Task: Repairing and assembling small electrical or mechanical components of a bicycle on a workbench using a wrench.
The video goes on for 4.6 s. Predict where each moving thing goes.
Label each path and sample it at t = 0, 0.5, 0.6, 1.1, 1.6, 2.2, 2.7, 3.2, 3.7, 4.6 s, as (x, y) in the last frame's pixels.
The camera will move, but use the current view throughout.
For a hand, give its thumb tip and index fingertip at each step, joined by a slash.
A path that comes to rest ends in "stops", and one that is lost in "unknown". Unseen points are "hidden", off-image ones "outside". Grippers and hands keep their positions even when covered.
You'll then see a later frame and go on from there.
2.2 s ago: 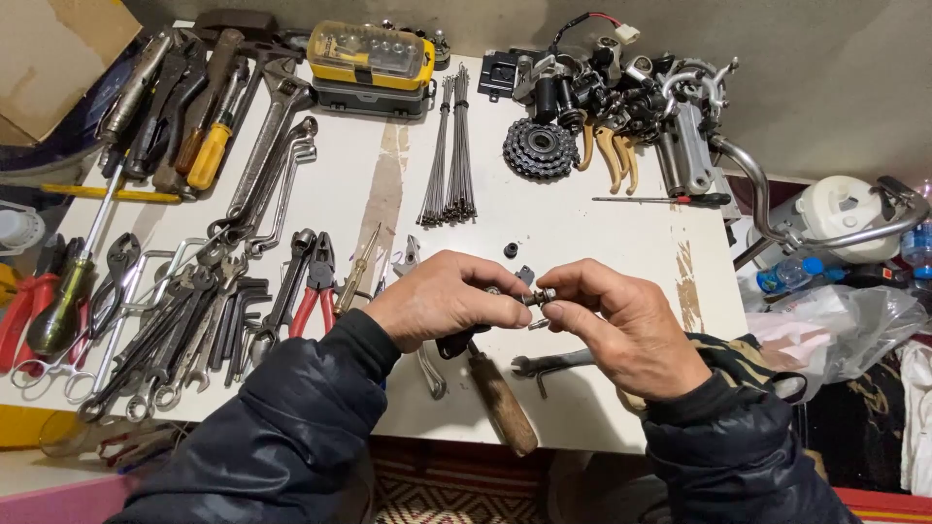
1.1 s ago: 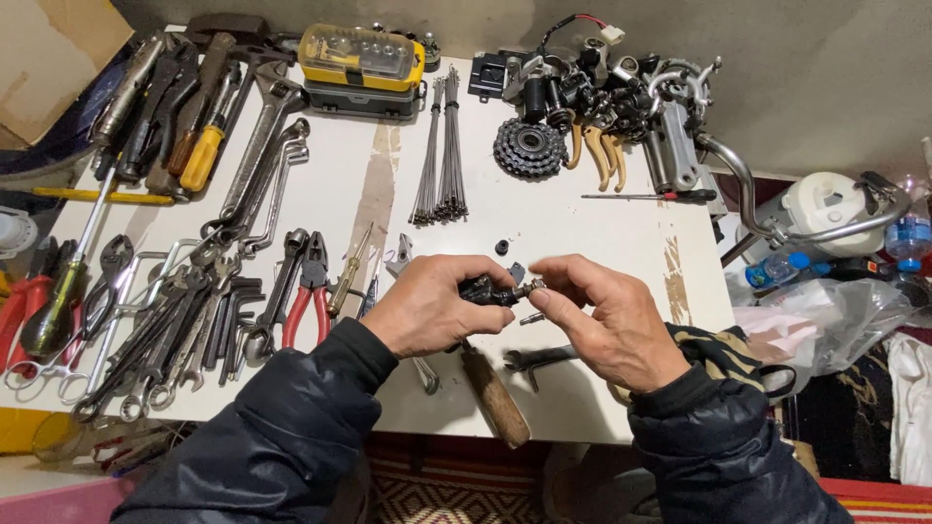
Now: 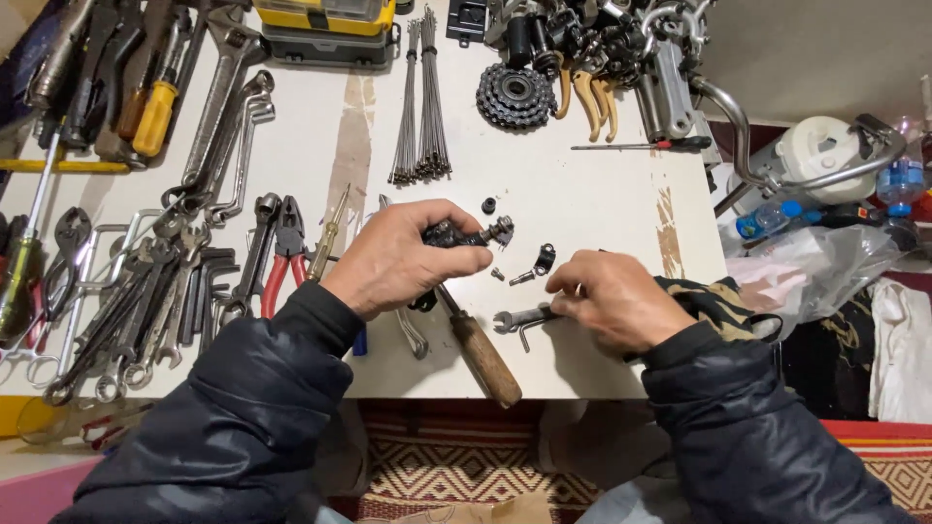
dark double open-end wrench: (550, 311) (543, 315) (545, 314) (577, 252) (574, 262) (577, 264) (622, 220) (631, 188) (622, 203) (579, 255)
left hand: (486, 256)/(479, 235) (499, 250)/(489, 231) (498, 248)/(491, 225) (494, 243)/(494, 230) (494, 254)/(497, 241) (501, 261)/(505, 245) (500, 245)/(501, 230) (495, 241)/(499, 235) stops
right hand: (555, 301)/(549, 293) (551, 317)/(544, 311) (554, 315)/(551, 311) (581, 264)/(575, 240) (554, 269)/(550, 234) (552, 272)/(551, 242) (588, 223)/(587, 208) (648, 206)/(633, 179) (610, 221)/(635, 186) (556, 260)/(544, 238)

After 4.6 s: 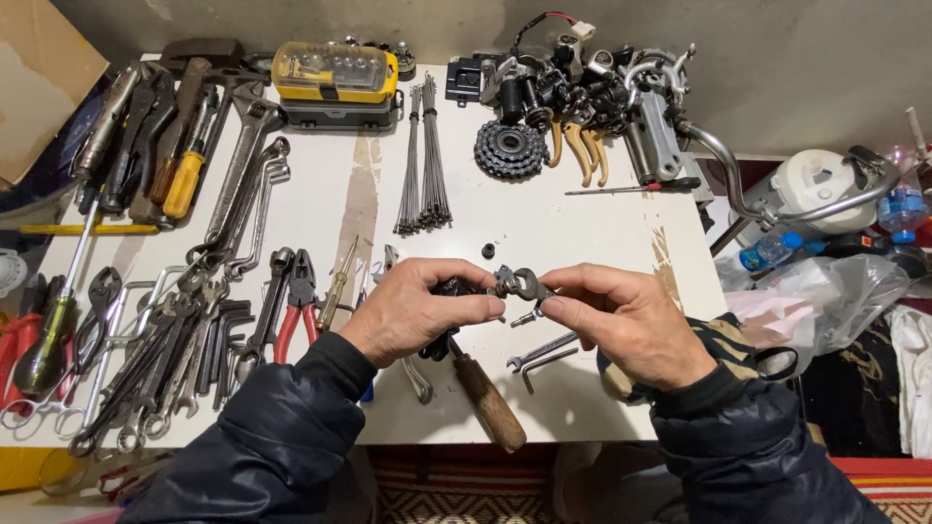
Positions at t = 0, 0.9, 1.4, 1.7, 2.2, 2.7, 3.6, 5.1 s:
black bicycle derailleur with silver bolt: (454, 291) (467, 284) (456, 288) (461, 310) (462, 327) (461, 295) (458, 319) (462, 307)
dark double open-end wrench: (571, 300) (538, 353) (575, 325) (576, 321) (577, 331) (551, 355) (571, 337) (572, 317)
left hand: (499, 307)/(499, 288) (506, 288)/(502, 265) (501, 298)/(498, 276) (504, 332)/(506, 313) (506, 353)/(512, 334) (505, 308)/(503, 289) (504, 341)/(509, 323) (507, 326)/(510, 312)
right hand: (549, 306)/(537, 285) (532, 303)/(532, 320) (557, 290)/(537, 306) (552, 315)/(535, 320) (545, 325)/(532, 326) (536, 309)/(530, 331) (543, 328)/(529, 338) (540, 312)/(528, 296)

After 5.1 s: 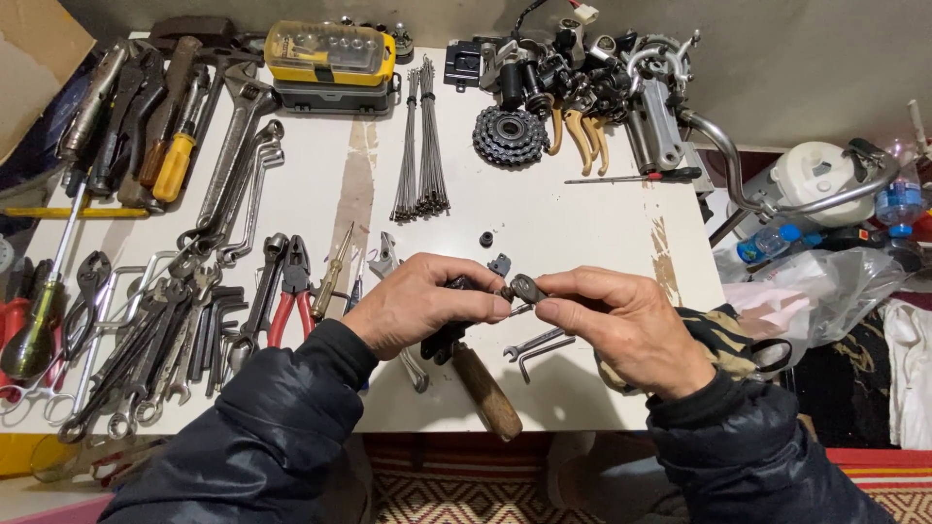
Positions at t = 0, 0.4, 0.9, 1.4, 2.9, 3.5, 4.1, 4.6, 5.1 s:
dark double open-end wrench: (571, 304) (552, 339) (563, 318) (570, 317) (582, 313) (583, 316) (554, 347) (568, 306) (571, 322)
left hand: (505, 313)/(508, 300) (503, 281)/(495, 271) (493, 296)/(497, 274) (497, 325)/(505, 305) (498, 335)/(502, 324) (500, 337)/(506, 331) (505, 303)/(506, 286) (498, 296)/(499, 278) (504, 317)/(505, 305)
right hand: (539, 300)/(527, 283) (524, 296)/(518, 310) (541, 289)/(521, 305) (542, 309)/(527, 311) (550, 325)/(531, 295) (549, 331)/(533, 306) (531, 314)/(522, 315) (564, 291)/(537, 287) (546, 316)/(536, 310)

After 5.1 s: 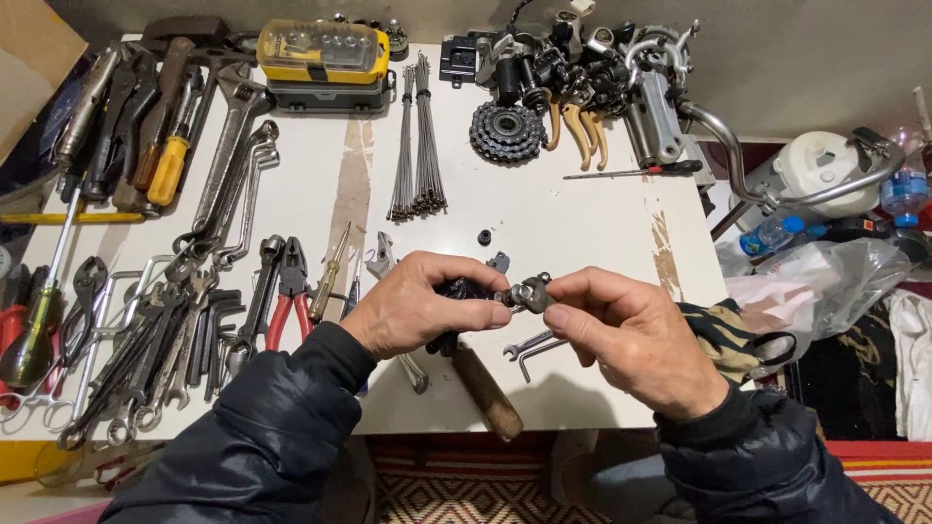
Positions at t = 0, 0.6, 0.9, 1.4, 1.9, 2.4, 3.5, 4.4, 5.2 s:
dark double open-end wrench: (574, 319) (584, 317) (537, 368) (590, 306) (593, 308) (569, 346) (589, 312) (563, 362) (597, 305)
left hand: (506, 315)/(506, 302) (506, 332)/(511, 314) (505, 303)/(504, 283) (498, 295)/(503, 277) (507, 312)/(516, 307) (516, 298)/(509, 283) (516, 326)/(520, 307) (508, 310)/(511, 290) (516, 318)/(523, 309)
right hand: (548, 314)/(537, 307) (549, 332)/(534, 320) (524, 315)/(531, 333) (578, 286)/(561, 294) (554, 315)/(546, 287) (535, 317)/(542, 325) (562, 308)/(542, 304) (538, 306)/(530, 332) (560, 315)/(553, 291)

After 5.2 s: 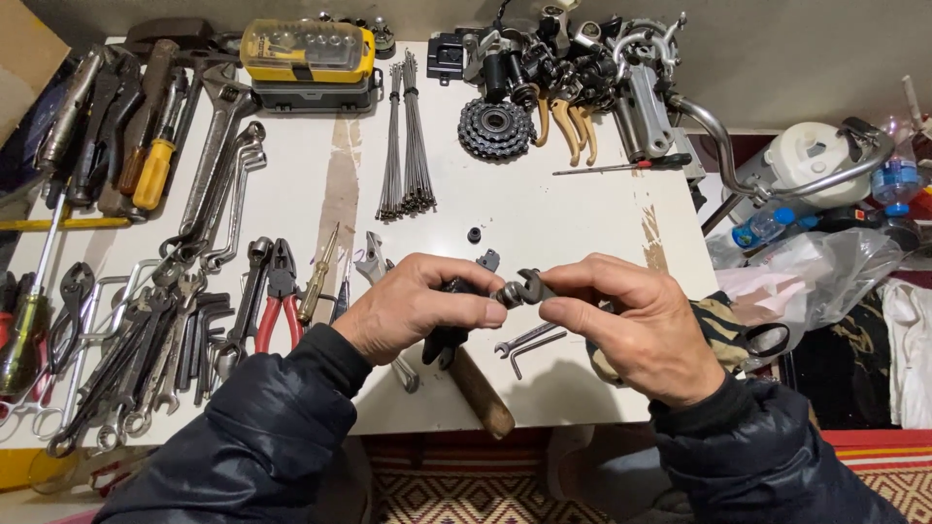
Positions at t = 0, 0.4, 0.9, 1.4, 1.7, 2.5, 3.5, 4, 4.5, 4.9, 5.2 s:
black bicycle derailleur with silver bolt: (453, 297) (455, 303) (452, 285) (448, 275) (448, 288) (458, 284) (451, 301) (461, 284) (447, 275) (454, 294) (459, 316)
dark double open-end wrench: (582, 300) (587, 305) (553, 337) (556, 304) (561, 313) (546, 346) (574, 304) (546, 341) (564, 302) (571, 312) (580, 319)
left hand: (502, 314)/(509, 305) (501, 324)/(510, 317) (500, 299)/(498, 286) (492, 286)/(491, 275) (494, 303)/(500, 283) (498, 295)/(499, 272) (502, 322)/(510, 305) (500, 294)/(499, 285) (493, 285)/(491, 271) (503, 311)/(504, 300) (503, 342)/(511, 332)
right hand: (546, 311)/(538, 286) (546, 316)/(535, 291) (520, 316)/(520, 316) (546, 289)/(533, 308) (542, 296)/(519, 301) (527, 291)/(517, 313) (533, 311)/(528, 285) (515, 311)/(533, 315) (556, 288)/(542, 290) (547, 302)/(523, 298) (548, 319)/(527, 316)

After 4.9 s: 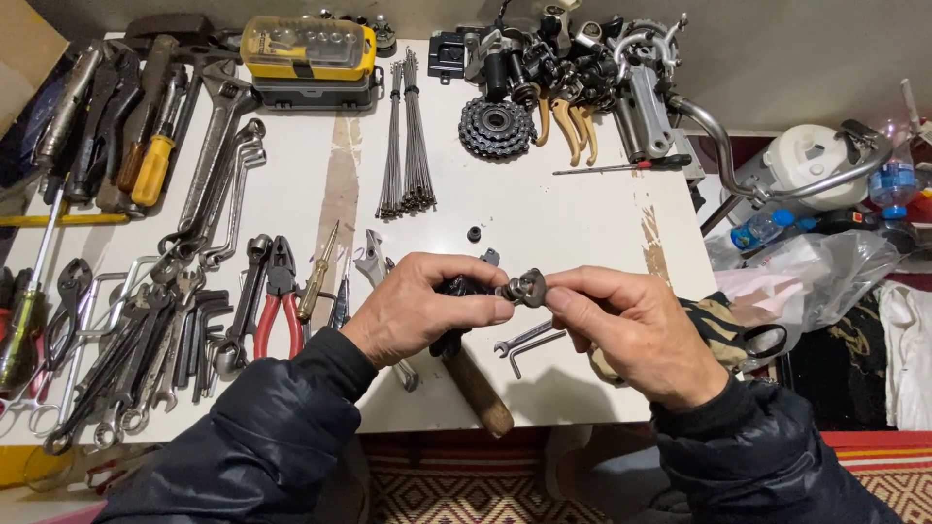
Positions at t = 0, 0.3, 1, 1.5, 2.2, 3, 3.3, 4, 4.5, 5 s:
black bicycle derailleur with silver bolt: (459, 291) (464, 313) (458, 285) (454, 288) (466, 283) (457, 271) (457, 284) (464, 319) (468, 283) (457, 283)
dark double open-end wrench: (575, 310) (585, 317) (549, 362) (591, 284) (559, 322) (573, 322) (571, 325) (580, 326) (535, 362) (597, 282)
left hand: (508, 308)/(509, 297) (508, 339)/(515, 329) (506, 301)/(507, 287) (504, 301)/(511, 290) (512, 294)/(508, 287) (502, 276)/(499, 261) (505, 302)/(506, 290) (513, 348)/(520, 327) (503, 294)/(507, 278) (502, 298)/(504, 280)
right hand: (551, 300)/(527, 296) (553, 316)/(531, 314) (532, 299)/(527, 326) (564, 292)/(560, 262) (534, 303)/(538, 304) (552, 300)/(555, 294) (552, 293)/(541, 320) (552, 328)/(531, 330) (530, 297)/(511, 319) (570, 280)/(559, 270)

